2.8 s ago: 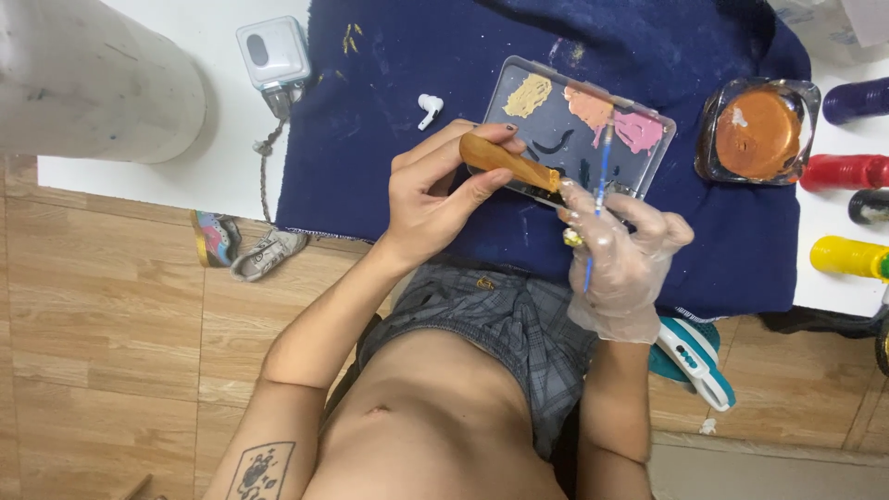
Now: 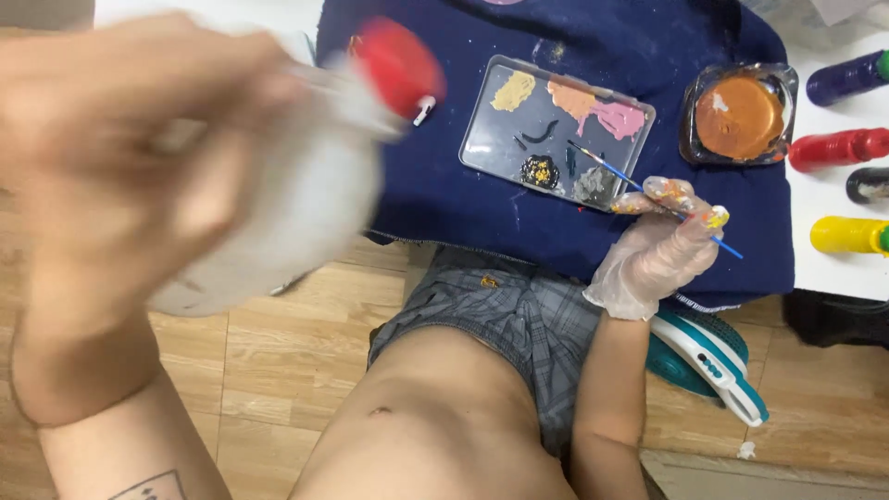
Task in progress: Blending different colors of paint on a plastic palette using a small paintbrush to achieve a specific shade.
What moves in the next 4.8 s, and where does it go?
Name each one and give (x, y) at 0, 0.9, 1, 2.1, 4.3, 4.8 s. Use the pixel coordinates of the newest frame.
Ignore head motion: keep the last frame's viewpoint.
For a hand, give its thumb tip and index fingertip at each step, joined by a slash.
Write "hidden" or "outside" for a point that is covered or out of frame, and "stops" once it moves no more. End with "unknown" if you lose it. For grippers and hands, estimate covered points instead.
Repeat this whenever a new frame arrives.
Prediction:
thin blue paintbrush: (656, 199) (649, 209) (646, 209) stops
large translucent bottle with red cap: (278, 194) (374, 147) (372, 144) (360, 121) hidden (83, 91)
left hand: (278, 61)/(272, 80) (484, 152)/(497, 146) (492, 157)/(506, 148) (532, 143)/(543, 154) unknown
right hand: (710, 221)/(665, 192) (692, 212)/(636, 201) (688, 212)/(635, 201) (684, 208)/(624, 203) (688, 207)/(644, 208) (697, 209)/(645, 205)

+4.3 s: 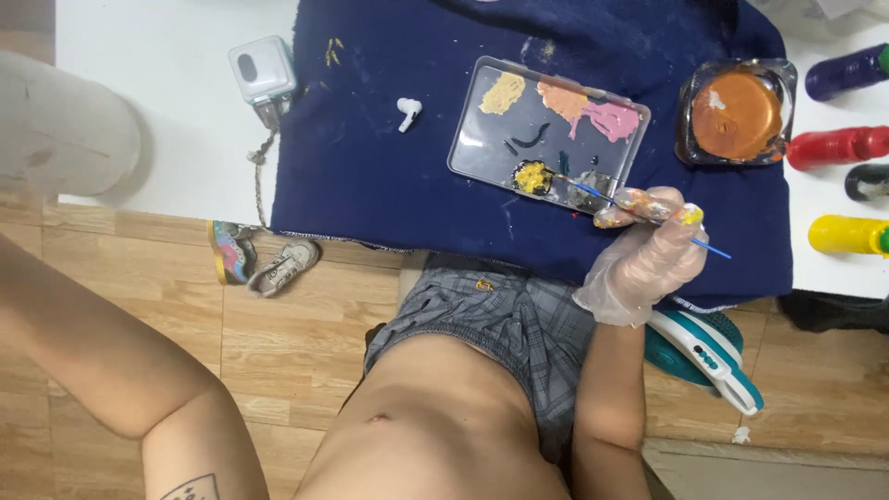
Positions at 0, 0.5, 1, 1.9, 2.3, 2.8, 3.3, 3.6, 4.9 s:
white wireless earbud: (408, 112) (408, 112) (419, 98) (395, 79) (390, 84) (391, 86) (415, 127) (445, 208) hidden
right hand: (690, 213)/(644, 214) (700, 219)/(645, 211) (709, 221)/(643, 214) (707, 225)/(648, 217) stops

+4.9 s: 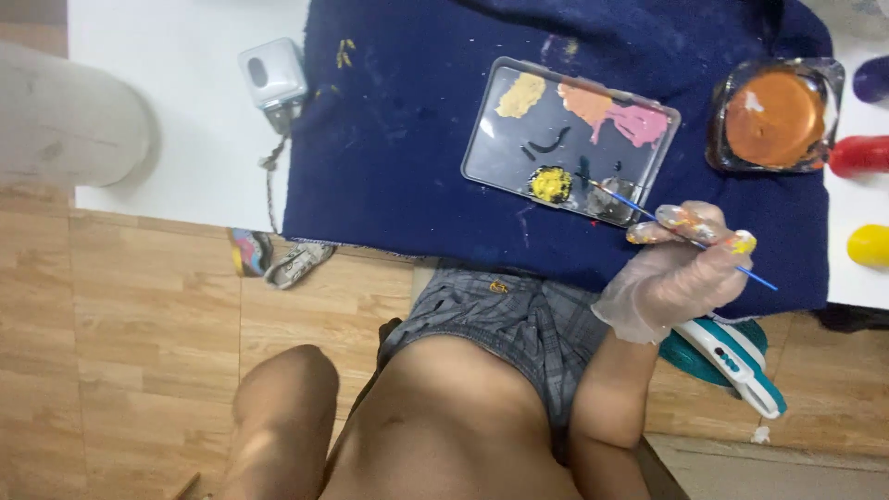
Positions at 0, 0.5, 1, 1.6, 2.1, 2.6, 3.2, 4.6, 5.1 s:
thin blue paintbrush: (679, 232) (678, 237) (680, 235) (676, 235) (676, 234) (680, 235) (681, 238) (648, 219) (664, 226)
white wireless earbud: hidden (439, 186) (428, 184) (428, 184) (428, 184) (429, 186) (487, 330) (502, 314) (502, 314)
right hand: (741, 247)/(681, 227) (747, 249)/(682, 230) (750, 253)/(684, 227) (744, 248)/(680, 227) (744, 249)/(681, 225) (748, 249)/(682, 229) (746, 245)/(685, 228) (671, 212)/(633, 221) (681, 213)/(638, 224)

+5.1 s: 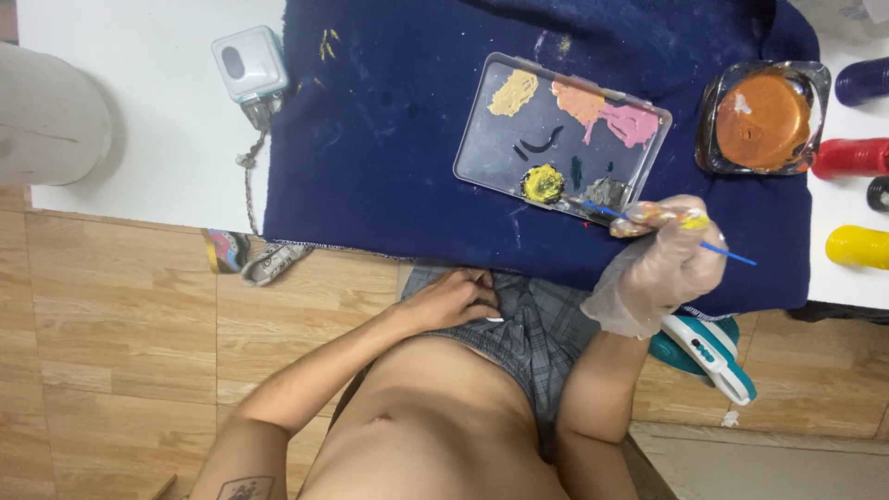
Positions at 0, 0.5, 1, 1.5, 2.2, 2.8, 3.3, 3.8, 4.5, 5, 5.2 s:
thin blue paintbrush: (658, 228) (630, 228) (639, 221) (647, 220) (643, 229) (654, 229) (655, 231) (655, 227) (631, 225) stops
left hand: (496, 313)/(498, 303) (494, 326)/(499, 305) (495, 323)/(503, 302) (496, 320)/(504, 300) (491, 325)/(478, 309) (484, 325)/(480, 307) stops
right hand: (677, 216)/(632, 225) (652, 222)/(620, 226) (665, 232)/(643, 226) (675, 228)/(650, 224) (662, 233)/(633, 226) (672, 239)/(646, 226) (668, 243)/(641, 230) (665, 233)/(640, 226) (646, 232)/(628, 224) (646, 225)/(627, 223) (652, 231)/(628, 226)

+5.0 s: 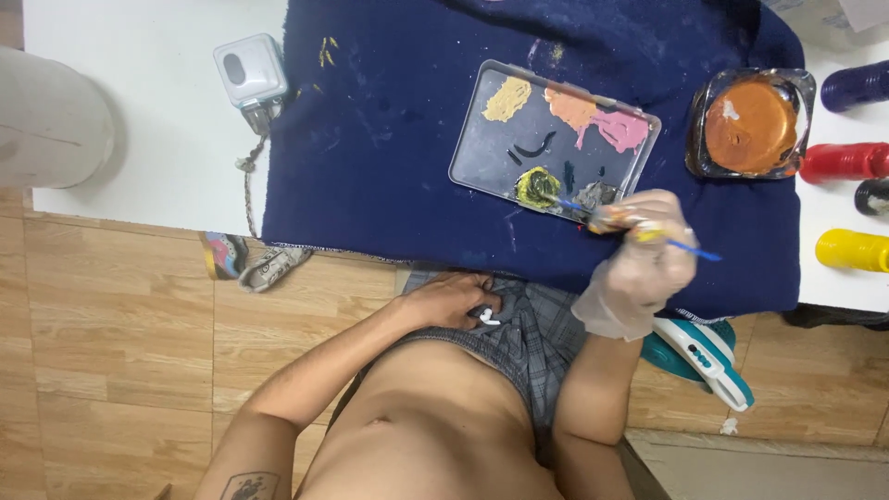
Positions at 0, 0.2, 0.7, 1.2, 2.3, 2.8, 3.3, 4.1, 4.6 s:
thin blue paintbrush: (625, 225) (624, 227) (624, 229) (641, 229) (639, 207) (634, 217) (621, 217) (631, 217) (648, 218)
left hand: (480, 328)/(480, 312) (480, 329)/(479, 312) (473, 327)/(499, 309) (470, 321)/(497, 303) (445, 324)/(458, 317) (464, 315)/(472, 309) (477, 307)/(466, 312) (448, 320)/(467, 317) (449, 318)/(466, 317)
right hand: (638, 228)/(620, 226) (644, 234)/(621, 230) (637, 234)/(624, 231) (660, 230)/(642, 227) (662, 218)/(643, 212) (649, 229)/(616, 220) (636, 219)/(616, 217) (662, 224)/(638, 217) (677, 222)/(648, 215)

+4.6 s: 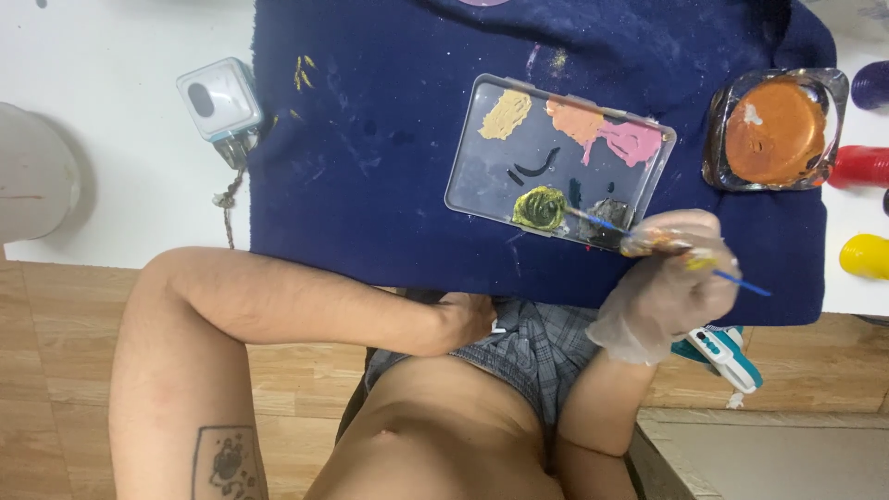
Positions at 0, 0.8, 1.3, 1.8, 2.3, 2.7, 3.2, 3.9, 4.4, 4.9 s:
thin blue paintbrush: (663, 249) (649, 249) (648, 251) (642, 253) (636, 255) (623, 249) (622, 248) (661, 258) (649, 255) (632, 252)
left hand: (453, 328)/(469, 324) (491, 316)/(474, 317) (490, 319)/(473, 317) (490, 322)/(476, 318) (482, 320)/(469, 320) (494, 318)/(474, 320) (484, 317)/(471, 318) (469, 329)/(475, 320) (472, 325)/(468, 320) (476, 322)/(465, 321)
right hand: (696, 258)/(662, 242) (667, 264)/(636, 249) (663, 265)/(629, 246) (656, 261)/(628, 250) (643, 264)/(622, 251) (640, 266)/(618, 248) (640, 267)/(618, 247) (672, 265)/(652, 252) (670, 268)/(653, 253) (658, 270)/(627, 247)

